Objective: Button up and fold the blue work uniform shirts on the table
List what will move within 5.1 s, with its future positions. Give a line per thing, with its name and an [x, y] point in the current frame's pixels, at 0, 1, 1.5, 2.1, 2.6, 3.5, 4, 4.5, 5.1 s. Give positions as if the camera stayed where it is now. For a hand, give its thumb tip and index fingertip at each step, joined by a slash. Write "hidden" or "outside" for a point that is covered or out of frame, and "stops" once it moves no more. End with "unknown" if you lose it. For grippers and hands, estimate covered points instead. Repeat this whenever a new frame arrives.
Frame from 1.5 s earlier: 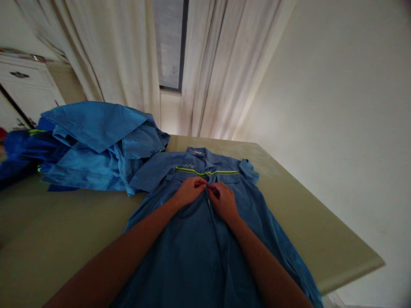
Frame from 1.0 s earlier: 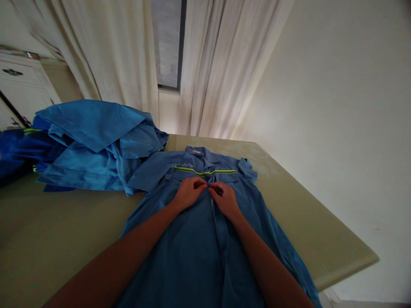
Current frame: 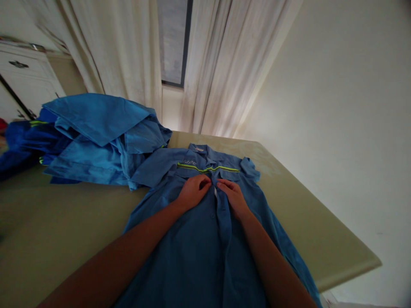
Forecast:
left hand: [210, 184]/[212, 185] [210, 187]/[211, 187] [210, 187]/[211, 187] [208, 185]/[209, 185] [207, 184]/[208, 185] [211, 184]/[208, 182] [210, 184]/[208, 181] [210, 184]/[209, 181] [207, 182]/[205, 176]
right hand: [216, 183]/[214, 181] [216, 185]/[211, 182] [216, 184]/[213, 182] [214, 186]/[209, 184] [214, 184]/[208, 185] [211, 188]/[210, 185] [213, 186]/[211, 183] [213, 185]/[211, 184] [212, 186]/[207, 185]

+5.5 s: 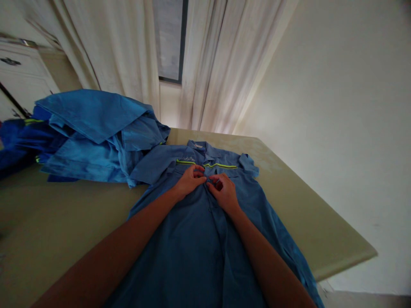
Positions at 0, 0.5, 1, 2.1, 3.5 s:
left hand: [207, 179]/[204, 171] [206, 186]/[212, 178] [205, 174]/[207, 171] [212, 191]/[213, 191] [213, 187]/[207, 181]
right hand: [209, 183]/[209, 179] [212, 185]/[215, 186] [220, 183]/[215, 182] [216, 190]/[217, 189] [214, 190]/[212, 190]

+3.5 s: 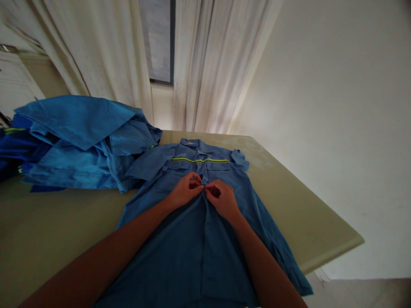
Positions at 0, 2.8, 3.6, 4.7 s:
left hand: [206, 188]/[200, 182] [217, 216]/[212, 221] [200, 202]/[202, 201] [214, 215]/[212, 218]
right hand: [206, 191]/[205, 191] [206, 193]/[205, 189] [207, 218]/[211, 213] [221, 217]/[220, 219]

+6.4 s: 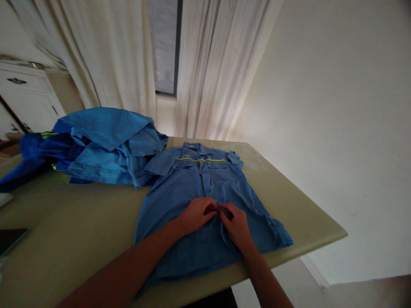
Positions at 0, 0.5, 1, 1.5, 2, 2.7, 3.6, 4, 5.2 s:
left hand: [215, 213]/[216, 211] [213, 209]/[213, 209] [213, 211]/[213, 209] [217, 208]/[212, 204] [215, 209]/[212, 204] [216, 208]/[212, 204] [215, 207]/[211, 199] [214, 209]/[212, 199] [213, 205]/[209, 195]

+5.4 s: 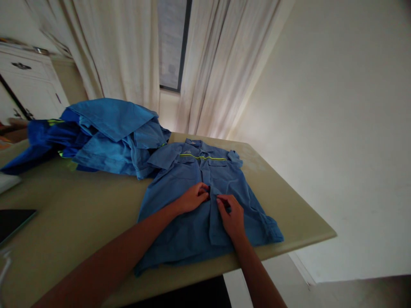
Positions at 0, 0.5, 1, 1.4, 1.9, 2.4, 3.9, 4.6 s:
blue work shirt with yellow stripe: [205, 196] [208, 204] [211, 214] [217, 216] [217, 212] [218, 214] [222, 206] [222, 205]
left hand: [211, 197]/[211, 193] [182, 277]/[197, 240] [181, 200]/[182, 188] [194, 201]/[193, 188] [199, 187]/[196, 176] [198, 187]/[196, 176] [165, 169]/[165, 163] [195, 171]/[190, 161]
right hand: [220, 200]/[217, 199] [239, 259]/[232, 260] [261, 216]/[263, 211] [282, 229]/[282, 230] [256, 175]/[259, 172] [259, 176]/[262, 181] [244, 169]/[247, 164] [223, 173]/[226, 168]

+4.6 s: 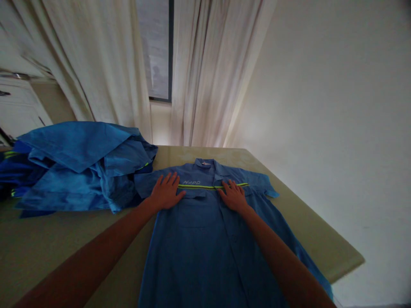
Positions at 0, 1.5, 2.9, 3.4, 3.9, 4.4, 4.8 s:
blue work shirt with yellow stripe: [219, 229] [216, 228] [215, 228] [216, 229] [216, 232] [215, 238] [215, 234]
right hand: [217, 189]/[222, 182] [206, 192]/[209, 183] [206, 192]/[209, 183] [207, 192]/[209, 183] [206, 191]/[209, 182] [204, 193]/[208, 183] [201, 198]/[207, 185]

